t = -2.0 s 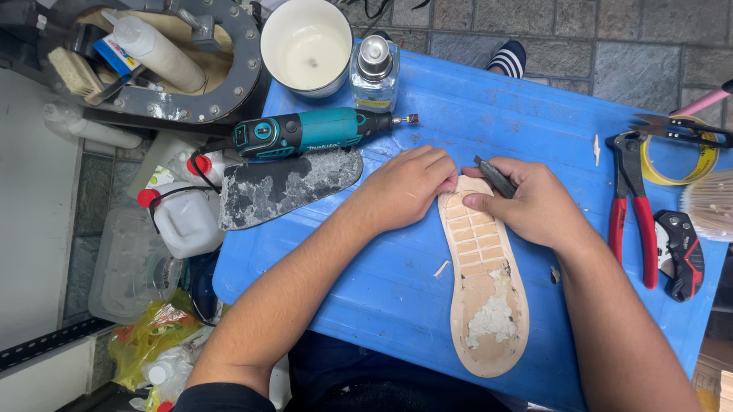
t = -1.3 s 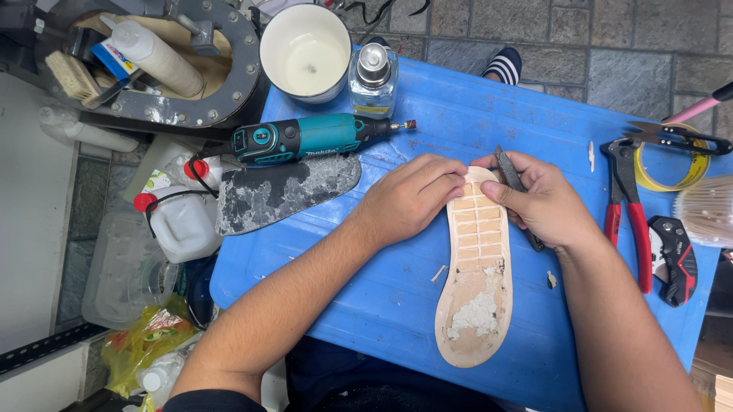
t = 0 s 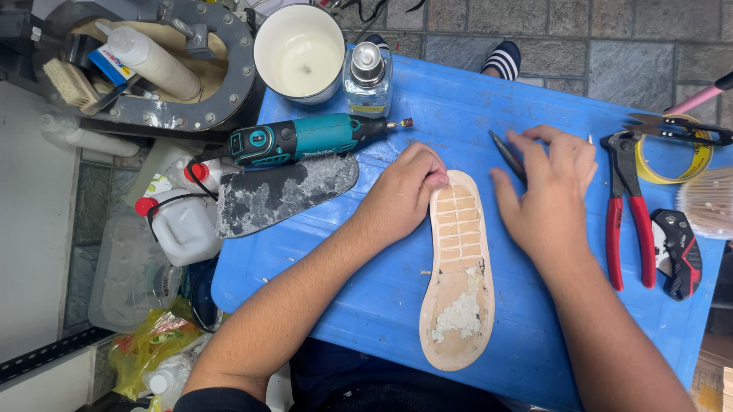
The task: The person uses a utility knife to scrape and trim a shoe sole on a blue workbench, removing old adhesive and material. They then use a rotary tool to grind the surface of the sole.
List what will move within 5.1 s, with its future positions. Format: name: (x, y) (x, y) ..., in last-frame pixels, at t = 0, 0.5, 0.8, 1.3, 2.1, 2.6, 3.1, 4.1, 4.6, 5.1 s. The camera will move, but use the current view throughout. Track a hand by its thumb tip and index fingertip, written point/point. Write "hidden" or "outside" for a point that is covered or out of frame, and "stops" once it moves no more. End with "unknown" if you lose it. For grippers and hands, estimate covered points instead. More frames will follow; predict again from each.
beige shoe sole: (459, 271) (461, 274) (458, 271) (453, 264) (450, 266) (462, 261) (459, 259) (457, 260) (455, 249) (452, 266)
slim grey and red utility knife: (511, 159) (522, 186) stops
left hand: (446, 178)/(437, 175) (451, 199)/(433, 148) (452, 201)/(447, 144) (452, 198)/(444, 149) (433, 161)/(447, 186) (449, 165)/(446, 179) (448, 169)/(447, 171) (452, 185)/(452, 172) (434, 167)/(438, 172) (456, 183)/(448, 189)
right hand: (500, 180)/(517, 145) (450, 183)/(452, 177) (456, 174)/(458, 174) (463, 155)/(464, 154) (435, 184)/(438, 165) (460, 149)/(456, 152) (458, 136)/(456, 144) (465, 126)/(459, 134) (462, 139)/(459, 141) (442, 173)/(432, 157)

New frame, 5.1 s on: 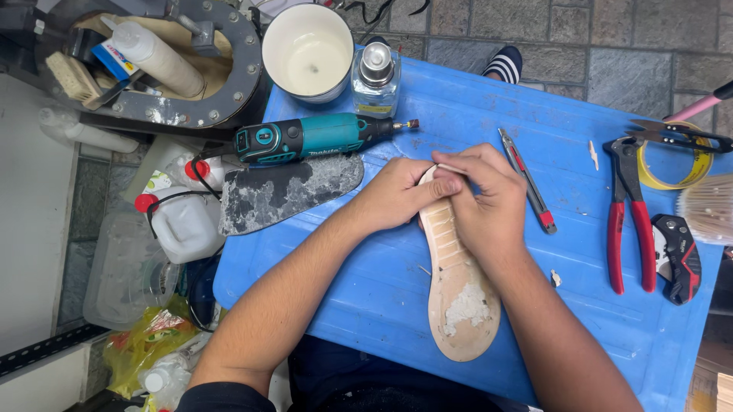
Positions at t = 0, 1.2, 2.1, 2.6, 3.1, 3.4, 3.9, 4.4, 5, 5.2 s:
beige shoe sole: (457, 265) (444, 234) (472, 271) (456, 274) (456, 273) (438, 268) (428, 258) (457, 254) (502, 222) (501, 226)
slim grey and red utility knife: (527, 181) (527, 181) (527, 181) (527, 181) (540, 180) (531, 193) (548, 206) (542, 211) (525, 202) (530, 195)
left hand: (462, 184)/(453, 190) (446, 156)/(438, 169) (480, 196)/(469, 168) (482, 198)/(474, 182) (473, 192)/(471, 179) (465, 179)/(475, 170) (453, 184)/(469, 167) (444, 163)/(431, 155) (449, 166)/(449, 157) (446, 171)/(446, 163)
right hand: (449, 174)/(439, 159) (458, 122)/(449, 125) (487, 211)/(499, 195) (481, 218)/(496, 202) (523, 202)/(535, 178) (514, 216)/(523, 170) (532, 228)/(525, 204) (523, 213)/(521, 183) (534, 188)/(523, 172) (535, 197)/(537, 165)

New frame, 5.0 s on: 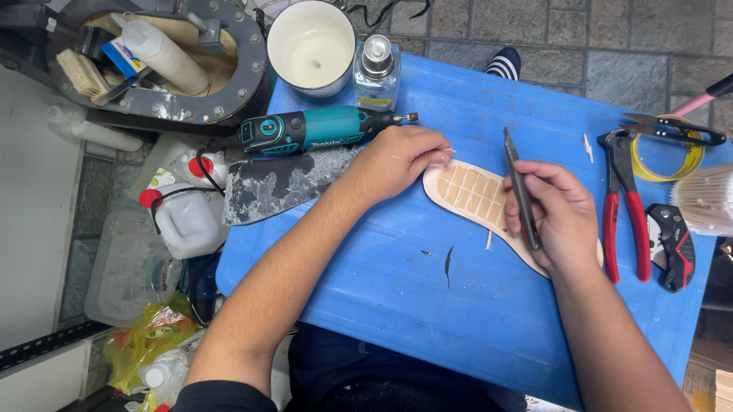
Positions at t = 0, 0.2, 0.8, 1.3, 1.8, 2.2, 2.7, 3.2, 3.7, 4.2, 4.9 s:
beige shoe sole: (499, 214) (499, 217) (521, 220) (520, 224) (520, 224) (523, 225) (523, 224) (522, 226) (527, 221) (499, 218) (498, 214)
slim grey and red utility knife: (521, 190) (527, 182) (474, 235) (461, 232) (463, 230) (474, 233) (471, 229) (468, 222) (490, 225) (535, 195) (536, 172)
left hand: (447, 159)/(446, 150) (444, 164)/(444, 156) (438, 174)/(439, 164) (439, 174)/(440, 165) (439, 173)/(440, 165) (439, 172)/(439, 164) (438, 169)/(440, 162) (439, 166)/(442, 160) (441, 162)/(440, 157) (440, 185)/(435, 172) (432, 161)/(439, 164)
right hand: (531, 180)/(520, 165) (532, 188)/(533, 157) (455, 225)/(462, 207) (440, 222)/(448, 213) (442, 220)/(450, 212) (452, 221)/(461, 219) (447, 220)/(453, 206) (443, 211)/(451, 203) (466, 207)/(471, 207) (509, 186)/(516, 172) (546, 171)/(543, 153)

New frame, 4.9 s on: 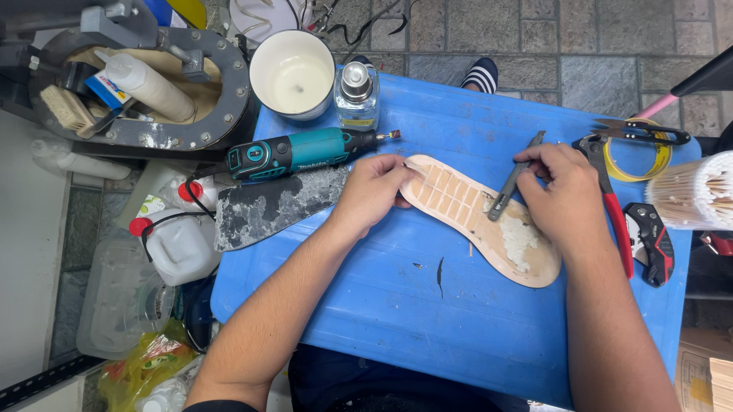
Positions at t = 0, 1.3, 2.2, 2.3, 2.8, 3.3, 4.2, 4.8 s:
beige shoe sole: (482, 220) (456, 257) (434, 267) (433, 266) (430, 254) (439, 252) (434, 249) (431, 233)
slim grey and red utility knife: (515, 177) (542, 188) stops
cream strip of sole material: hidden hidden (432, 205) (432, 204) (439, 210) (468, 178) (480, 159) (455, 150)
left hand: (415, 172)/(422, 174) (415, 173)/(422, 159) (421, 174)/(432, 178) (419, 171)/(430, 178) (415, 157)/(428, 166) (452, 184)/(453, 174) (422, 168)/(437, 172) (395, 148)/(413, 141)
right hand: (525, 175)/(521, 158) (423, 174)/(420, 188) (435, 194)/(430, 203) (436, 195)/(430, 204) (444, 211)/(436, 217) (470, 185)/(468, 166) (475, 155)/(470, 158) (454, 146)/(452, 147)

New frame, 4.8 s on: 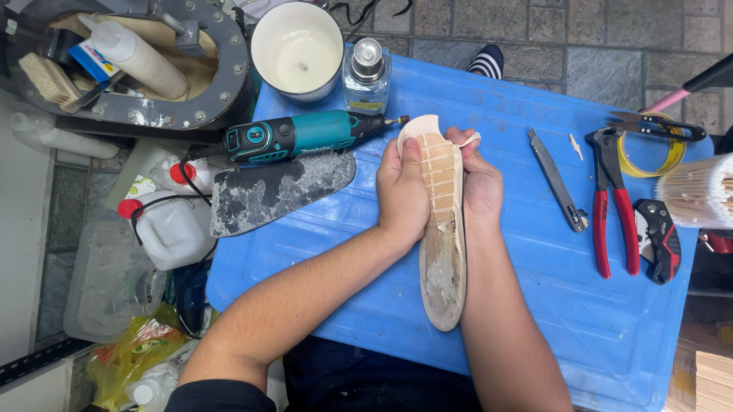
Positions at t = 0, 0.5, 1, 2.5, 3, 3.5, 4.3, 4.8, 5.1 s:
beige shoe sole: (441, 224) (426, 233) (425, 244) (428, 240) (444, 252) (428, 256) (420, 227) (421, 205) (421, 205)
slim grey and red utility knife: (557, 181) (557, 181) (557, 181) (557, 181) (557, 181) (557, 181) (560, 172) (571, 166) (533, 188)
cream strip of sole material: (470, 140) (508, 188) (490, 217) (501, 219) (525, 180) outside hidden hidden hidden
left hand: (410, 135)/(428, 128) (454, 156)/(450, 154) (465, 177)/(458, 169) (460, 168)/(453, 167) (437, 182)/(432, 177) (486, 194)/(495, 167) (478, 258)/(473, 190) (473, 240)/(478, 170) (478, 230)/(471, 164)
right hand: (469, 136)/(467, 136) (476, 197)/(484, 177) (480, 228)/(482, 201) (480, 207)/(471, 208) (521, 152)/(509, 159) (699, 265)/(727, 259) (554, 194)/(572, 174) (574, 188)/(574, 163) (525, 196)/(530, 175)

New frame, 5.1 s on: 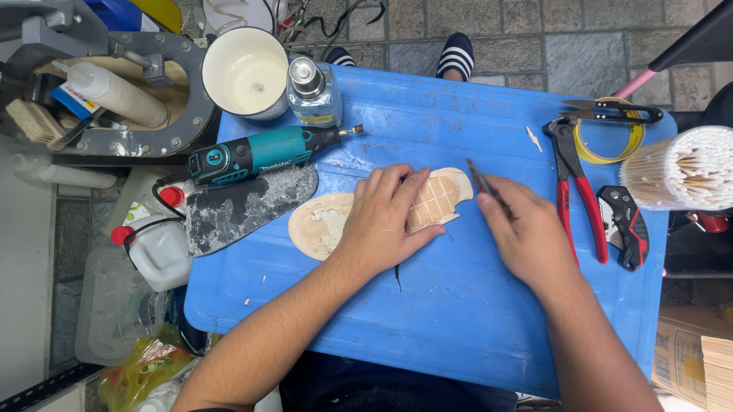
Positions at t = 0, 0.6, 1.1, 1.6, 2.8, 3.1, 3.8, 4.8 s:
slim grey and red utility knife: (487, 189) (447, 194) (444, 194) (443, 197) (440, 196) (440, 195) (443, 198) (456, 226)
right hand: (482, 197)/(486, 175) (448, 202)/(460, 198) (445, 198)/(461, 201) (449, 212)/(462, 214) (441, 201)/(456, 198) (440, 200)/(455, 201) (448, 210)/(461, 214) (459, 240)/(472, 245)

